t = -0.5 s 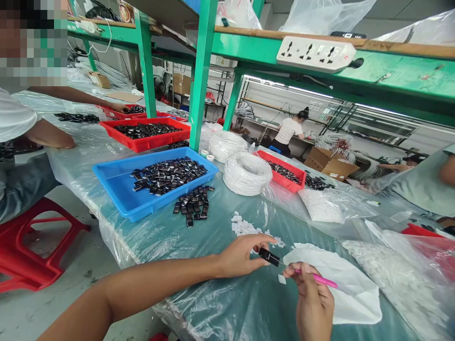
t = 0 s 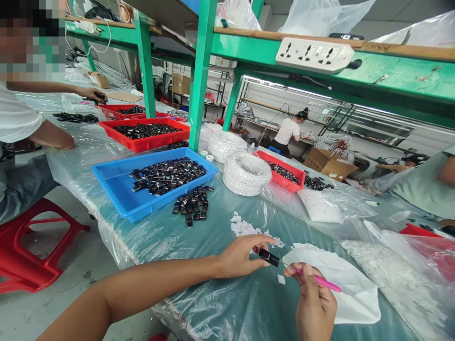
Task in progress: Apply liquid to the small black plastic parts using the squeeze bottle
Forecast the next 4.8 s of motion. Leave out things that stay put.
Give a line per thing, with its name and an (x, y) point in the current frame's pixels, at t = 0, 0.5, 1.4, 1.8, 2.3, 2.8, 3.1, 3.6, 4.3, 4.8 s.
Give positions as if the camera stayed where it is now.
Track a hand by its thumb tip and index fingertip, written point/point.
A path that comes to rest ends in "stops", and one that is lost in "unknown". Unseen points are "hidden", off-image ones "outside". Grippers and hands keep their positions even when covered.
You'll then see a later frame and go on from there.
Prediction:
small black plastic part: (269, 257) (269, 258) (264, 276) (265, 278) stops
pink-handled pick tool: (321, 281) (322, 282) (315, 299) (297, 290) (301, 296) (301, 293) stops
left hand: (268, 264)/(278, 245) (269, 266)/(279, 249) (267, 291)/(279, 284) (266, 292)/(278, 286) stops
right hand: (304, 269)/(296, 267) (304, 270)/(296, 268) (294, 287)/(289, 295) (281, 284)/(279, 290) stops

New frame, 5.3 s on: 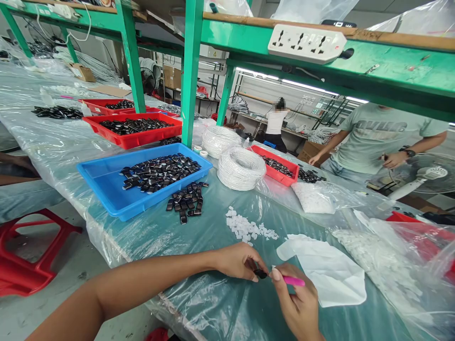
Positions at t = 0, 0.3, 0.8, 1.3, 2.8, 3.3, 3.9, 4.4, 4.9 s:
small black plastic part: (259, 272) (259, 273) (263, 269) (268, 263) (266, 258) (263, 254) (250, 234) (256, 233) (249, 220)
pink-handled pick tool: (290, 280) (290, 279) (299, 279) (318, 266) (308, 261) (322, 270) (345, 268) (324, 268) (328, 272)
left hand: (260, 285)/(272, 279) (260, 286)/(272, 280) (266, 281)/(276, 273) (265, 280)/(279, 259) (267, 273)/(276, 253) (265, 269)/(272, 251) (261, 242)/(254, 231) (256, 224)/(259, 231) (255, 221)/(250, 218)
right hand: (275, 274)/(274, 284) (275, 274)/(274, 284) (282, 272)/(279, 280) (305, 256)/(296, 262) (296, 253)/(288, 258) (303, 259)/(301, 259) (335, 257)/(335, 247) (314, 261)/(317, 252) (290, 254)/(286, 243)

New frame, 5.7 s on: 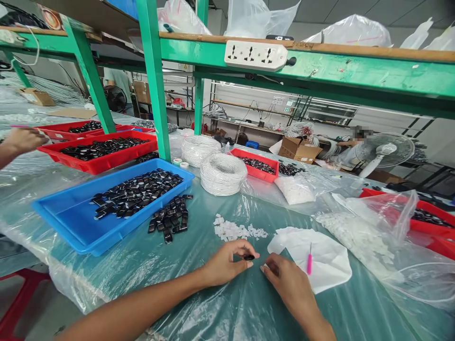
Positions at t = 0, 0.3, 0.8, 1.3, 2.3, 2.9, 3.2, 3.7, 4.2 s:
small black plastic part: (248, 257) (249, 260) (252, 263) (247, 286) (256, 266) (254, 257) stops
small white plastic insert: (262, 268) (264, 255) (261, 257) (269, 253) (262, 260) (258, 252) (257, 251) (258, 254) hidden
left hand: (256, 266)/(256, 260) (255, 266)/(260, 264) (258, 271)/(261, 266) (258, 309)/(261, 293) (261, 276)/(267, 274) (259, 263)/(263, 274) (259, 261)/(266, 268) (256, 262)/(262, 275) (257, 264)/(266, 265)
right hand: (266, 265)/(267, 270) (266, 256)/(266, 255) (265, 263)/(264, 257) (272, 259)/(272, 252) (267, 262)/(264, 257) (262, 260)/(256, 247) (262, 259)/(257, 244) (263, 259)/(258, 247) (262, 263)/(254, 253)

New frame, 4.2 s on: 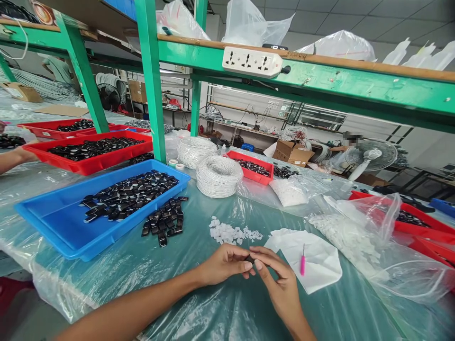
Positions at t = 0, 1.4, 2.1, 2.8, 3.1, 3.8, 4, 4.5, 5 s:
small black plastic part: (250, 260) (240, 253) (240, 252) (241, 253) stops
translucent squeeze bottle: (272, 243) (274, 249) (272, 258) (273, 262) stops
left hand: (253, 266)/(262, 268) (251, 262)/(250, 252) (249, 260)/(249, 251) (249, 261)/(252, 253) (250, 262)/(252, 255) (249, 264)/(251, 256) (246, 261)/(248, 257) stops
right hand: (258, 266)/(250, 256) (281, 247)/(274, 242) (271, 253)/(270, 252) (270, 257)/(270, 256) (269, 257)/(271, 255) stops

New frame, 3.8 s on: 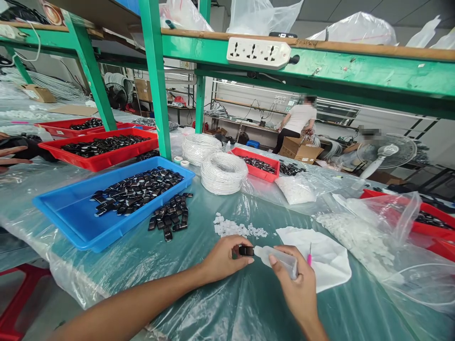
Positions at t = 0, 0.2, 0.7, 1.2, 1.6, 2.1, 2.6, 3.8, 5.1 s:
translucent squeeze bottle: (277, 260) (275, 260) (275, 260) (274, 260) (280, 254) (276, 255) (278, 256) (279, 244) (300, 245)
left hand: (252, 260)/(255, 252) (250, 257)/(252, 253) (249, 257)/(251, 253) (249, 257)/(254, 254) (251, 257)/(252, 249) (251, 258)/(252, 251) (250, 255)/(250, 249) (247, 257)/(245, 245) (255, 258)/(255, 250)
right hand: (273, 254)/(276, 253) (272, 255)/(274, 254) (273, 254)/(274, 254) (271, 256)/(274, 255) (282, 248)/(278, 249) (275, 252)/(275, 252) (274, 252)/(276, 252) (273, 251)/(281, 243) (296, 264)/(281, 258)

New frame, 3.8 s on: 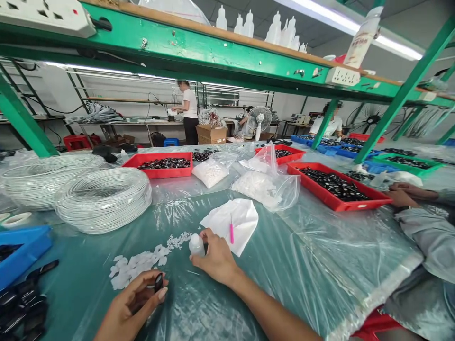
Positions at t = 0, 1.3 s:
right hand: (193, 259)/(199, 243) (186, 279)/(175, 282)

